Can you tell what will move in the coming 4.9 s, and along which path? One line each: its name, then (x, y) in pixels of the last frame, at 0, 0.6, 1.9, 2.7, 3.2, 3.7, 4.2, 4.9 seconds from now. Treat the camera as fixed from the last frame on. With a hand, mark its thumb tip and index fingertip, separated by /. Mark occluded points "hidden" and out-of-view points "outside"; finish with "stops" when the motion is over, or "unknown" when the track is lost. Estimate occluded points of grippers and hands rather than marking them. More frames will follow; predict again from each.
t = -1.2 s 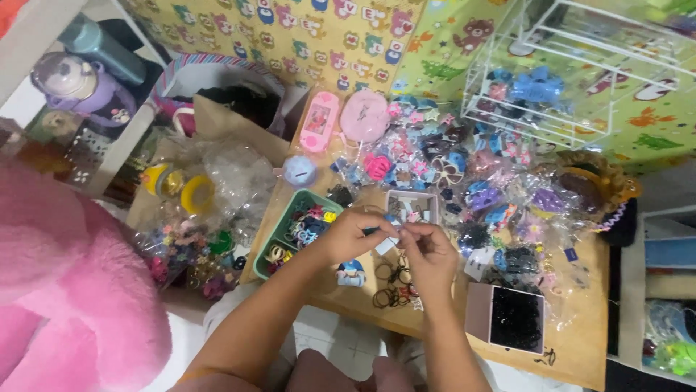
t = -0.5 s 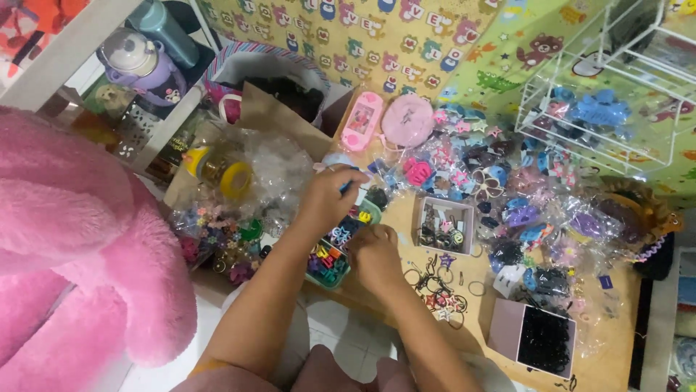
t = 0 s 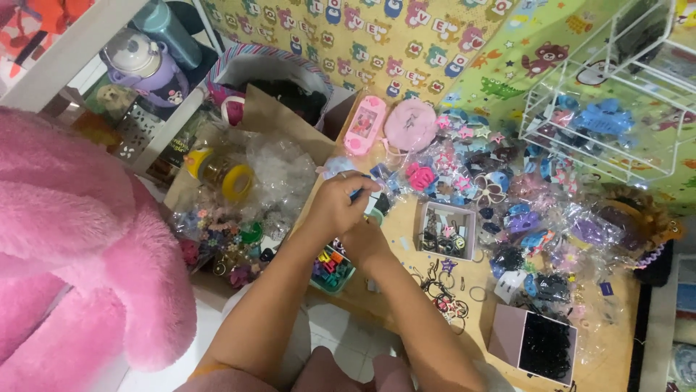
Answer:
small blue and white accessory card: (360, 197) (396, 218) (417, 241) (360, 182) (367, 185) (366, 186) (366, 182) (406, 212)
small pink and white hair clip: hidden hidden hidden hidden hidden hidden (357, 231) (438, 245)
left hand: (367, 190)/(379, 189) (400, 223)/(415, 211) (425, 250)/(436, 235) (365, 183)/(370, 168) (371, 184)/(378, 167) (374, 186)/(379, 168) (375, 182)/(380, 164) (417, 221)/(425, 203)
right hand: (350, 245)/(352, 243) (427, 252)/(432, 248) (437, 250)/(436, 243) (420, 251)/(420, 244) (356, 234)/(353, 225) (361, 237)/(357, 238) (358, 240)/(357, 227) (440, 249)/(444, 243)

